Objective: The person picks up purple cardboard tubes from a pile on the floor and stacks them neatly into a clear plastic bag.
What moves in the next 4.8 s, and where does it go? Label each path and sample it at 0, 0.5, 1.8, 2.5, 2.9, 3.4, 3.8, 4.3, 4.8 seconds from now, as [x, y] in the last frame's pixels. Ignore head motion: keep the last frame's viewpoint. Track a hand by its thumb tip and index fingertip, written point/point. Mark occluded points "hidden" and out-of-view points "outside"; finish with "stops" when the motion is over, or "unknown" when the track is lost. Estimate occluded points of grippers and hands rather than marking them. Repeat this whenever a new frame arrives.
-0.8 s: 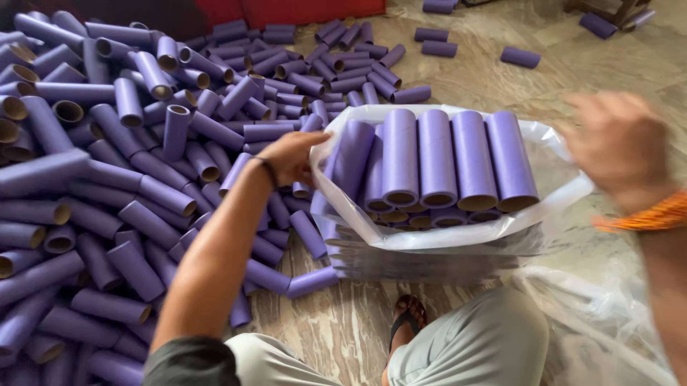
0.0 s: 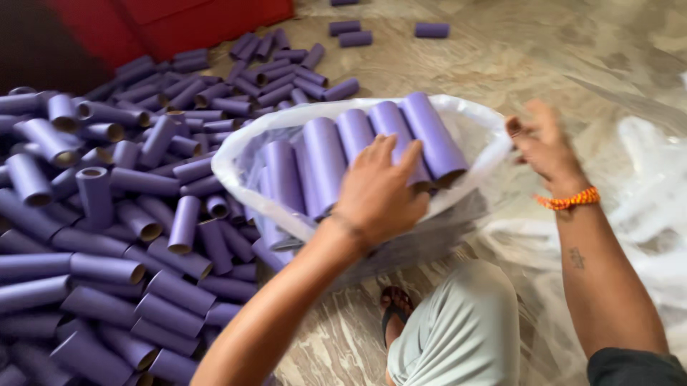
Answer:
clear plastic bag: [360, 193] [373, 186] hidden [332, 228] stops
purple cardboard tube: [433, 137] [475, 125] [415, 143] hidden hidden hidden hidden hidden hidden
bunch of purple cardboard tubes: hidden hidden hidden [295, 347] [255, 301] [237, 289] [227, 301] [236, 309] [240, 330]
left hand: [422, 193]/[416, 139] [504, 163]/[509, 149] [342, 220]/[329, 186] outside outside outside outside outside outside
right hand: [498, 123]/[503, 118] [546, 118]/[555, 104] unknown

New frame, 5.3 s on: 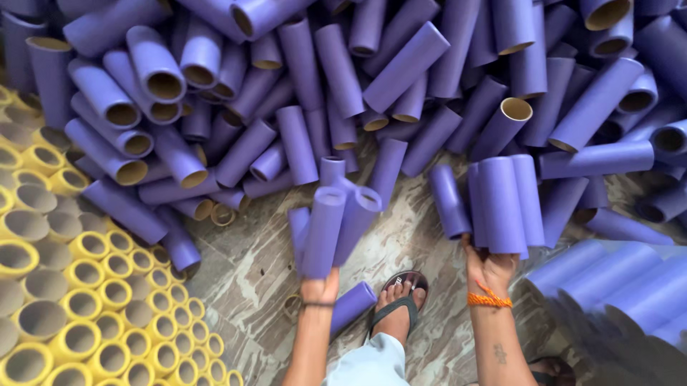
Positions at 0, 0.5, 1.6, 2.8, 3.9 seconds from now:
clear plastic bag: [612, 311] [612, 311] [612, 311] outside outside
bunch of purple cardboard tubes: [502, 204] [497, 206] outside outside outside
bunch of purple cardboard tubes: [335, 225] [299, 266] outside outside outside
left hand: [315, 255]/[315, 248] [289, 283]/[290, 267] outside outside outside
right hand: [506, 231]/[506, 223] [517, 229]/[521, 219] outside outside outside

